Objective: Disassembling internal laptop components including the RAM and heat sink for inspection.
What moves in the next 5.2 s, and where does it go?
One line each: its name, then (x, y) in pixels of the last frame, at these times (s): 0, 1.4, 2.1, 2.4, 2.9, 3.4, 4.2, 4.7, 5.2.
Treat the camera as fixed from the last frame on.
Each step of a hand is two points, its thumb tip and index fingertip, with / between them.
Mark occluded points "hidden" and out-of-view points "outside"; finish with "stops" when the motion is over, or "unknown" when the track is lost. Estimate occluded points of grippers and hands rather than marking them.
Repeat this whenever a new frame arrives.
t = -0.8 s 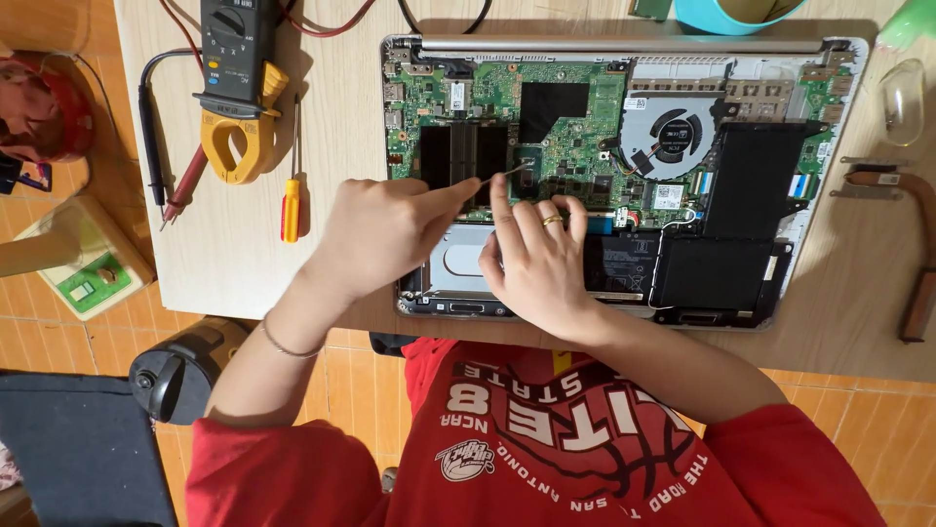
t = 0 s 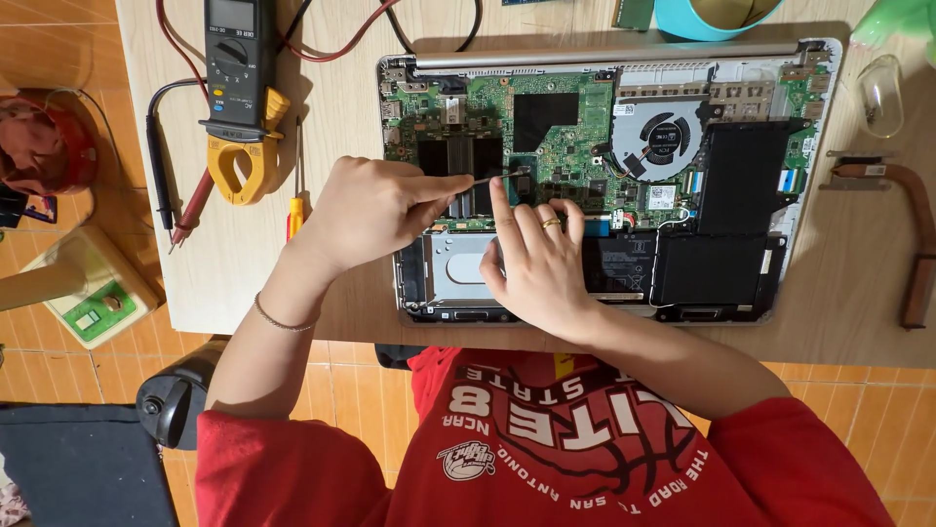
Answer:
left hand: (444, 201)/(469, 182) (450, 202)/(475, 178) (457, 200)/(485, 176) (448, 210)/(464, 184) (485, 250)/(487, 213) (489, 248)/(489, 209) (463, 226)/(479, 195) (464, 218)/(482, 191) (458, 208)/(482, 180)

